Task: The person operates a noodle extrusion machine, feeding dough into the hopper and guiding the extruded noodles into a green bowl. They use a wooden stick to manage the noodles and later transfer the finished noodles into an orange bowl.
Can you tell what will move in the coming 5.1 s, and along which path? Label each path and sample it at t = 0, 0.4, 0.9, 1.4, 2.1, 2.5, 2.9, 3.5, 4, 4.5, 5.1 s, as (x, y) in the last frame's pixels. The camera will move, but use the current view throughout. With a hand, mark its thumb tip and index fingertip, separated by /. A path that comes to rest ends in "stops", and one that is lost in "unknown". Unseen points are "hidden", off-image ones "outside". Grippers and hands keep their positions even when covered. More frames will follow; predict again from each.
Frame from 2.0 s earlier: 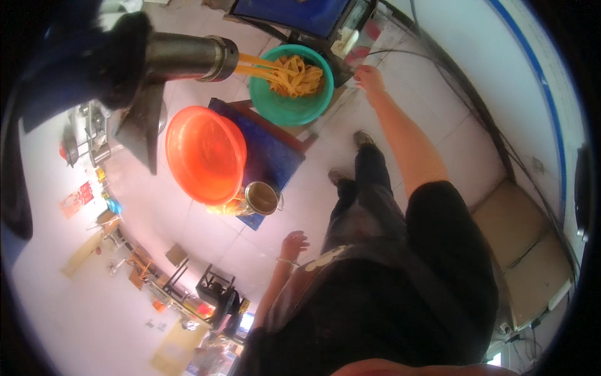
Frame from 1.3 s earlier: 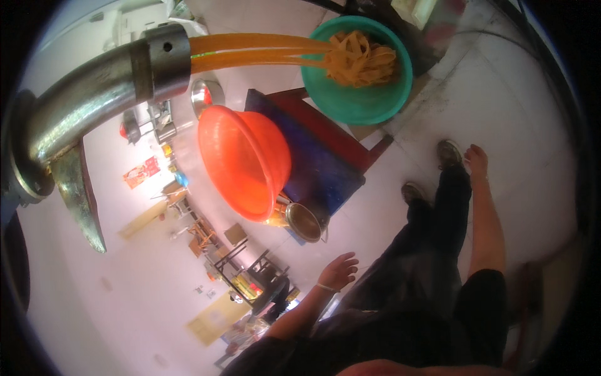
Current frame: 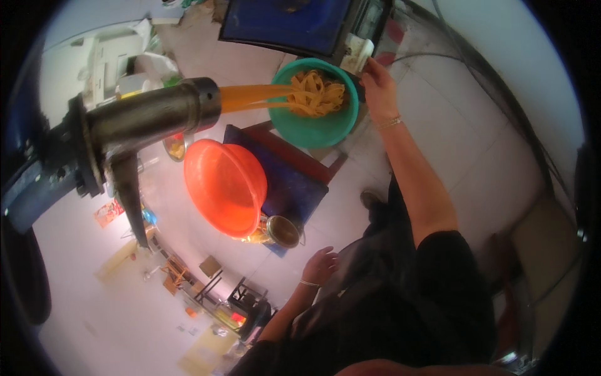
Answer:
orange plastic basin: (225, 187) (225, 187) (225, 187) (225, 187) (225, 187) (225, 187) (225, 187) (233, 188) (217, 190) (322, 283) (410, 178)
bunch of flat yellow noodles: (315, 94) (315, 94) (315, 92) (315, 97) (311, 109) (301, 142) (293, 123) (316, 98) (321, 94) (326, 90) (334, 87)
left hand: (322, 251)/(330, 248) (323, 255)/(332, 250) (330, 262)/(339, 257) (319, 208)/(331, 203) (279, 207)/(289, 205) (202, 297)/(209, 286) (191, 207)/(192, 199) (235, 223)/(229, 226) (233, 231)/(234, 229) (327, 340)/(328, 327) (410, 223)/(409, 223)
right hand: (364, 74)/(366, 59) (339, 77)/(341, 56) (225, 125)/(217, 107) (276, 133)/(277, 129) (302, 177)/(302, 180) (289, 125)/(284, 132) (278, 117)/(275, 119) (270, 107)/(270, 105) (285, 109)/(286, 107) (300, 106)/(299, 106) (312, 120)/(306, 124)

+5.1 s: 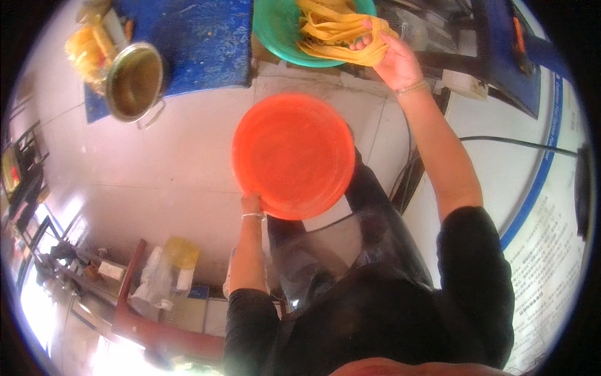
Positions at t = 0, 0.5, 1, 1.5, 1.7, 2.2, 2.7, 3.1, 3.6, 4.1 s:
orange plastic basin: (293, 156) (296, 128) stops
bunch of flat yellow noodles: (338, 33) (333, 48) (324, 67) (340, 61) (343, 67) (343, 66) (320, 77) (323, 66) (319, 82) (323, 87)
left hand: (256, 195)/(255, 194) (250, 146)/(235, 143) (330, 99)/(337, 106) (318, 173)/(321, 172) (294, 99)/(274, 95) (316, 74)/(303, 69) (293, 75)/(311, 81) (332, 102)/(343, 103) (294, 83)/(320, 83) (334, 141)/(338, 142)
right hand: (381, 33)/(362, 23) (345, 97)/(328, 75) (330, 124)/(315, 119) (353, 51)/(335, 44) (347, 89)/(335, 77) (346, 90)/(334, 78) (318, 173)/(314, 163) (346, 31)/(312, 36) (311, 170)/(299, 155) (327, 23)/(308, 30)

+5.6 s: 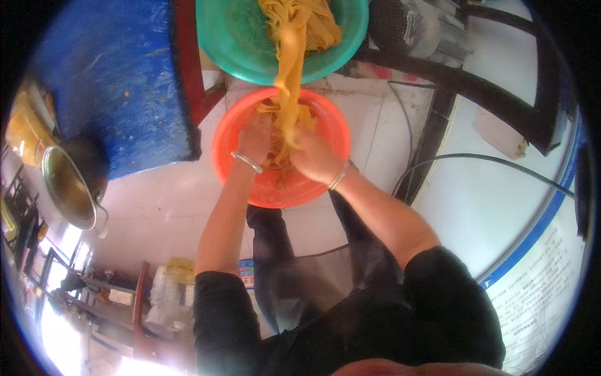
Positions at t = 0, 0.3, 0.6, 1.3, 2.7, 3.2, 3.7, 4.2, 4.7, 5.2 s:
orange plastic basin: (281, 148) (281, 148) (281, 148) (281, 148) (247, 212) (200, 372) (132, 375) (49, 320) hidden hidden
bunch of flat yellow noodles: (291, 80) (291, 52) (292, 34) (328, 25) (237, 219) outside outside (50, 324) hidden hidden
left hand: (271, 126)/(272, 124) (261, 105)/(260, 104) (255, 46)/(256, 50) (301, 3)/outside (216, 245)/(219, 245) (186, 375)/(196, 374) outside/(157, 375) (73, 335)/(76, 330) (28, 286)/(30, 284) unknown
right hand: (291, 148)/(288, 137) (328, 129)/(328, 131) (350, 2)/(346, 10) (344, 0)/(334, 4) (298, 172)/(298, 166) (213, 367)/(215, 358) (98, 367)/(96, 356) unknown

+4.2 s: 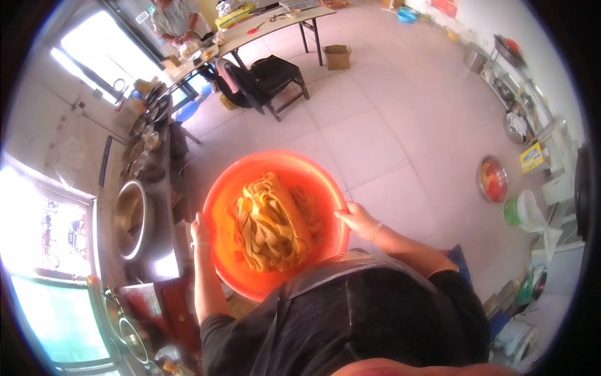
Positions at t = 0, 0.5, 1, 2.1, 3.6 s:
orange plastic basin: (275, 224) (300, 99) (292, 65) (268, 64) (267, 59)
bunch of flat yellow noodles: (270, 223) (296, 100) (290, 66) (267, 65) (265, 60)
small white bowl with spoon: hidden (289, 12) (289, 12) (289, 12) (258, 26)
left hand: (199, 213)/(207, 222) (235, 105)/(236, 109) (249, 78)/(249, 81) (243, 79)/(248, 87) (282, 60)/(283, 63)
right hand: (334, 213)/(336, 214) (346, 94)/(345, 98) (326, 53)/(325, 56) (283, 55)/(283, 57) (264, 32)/(263, 34)

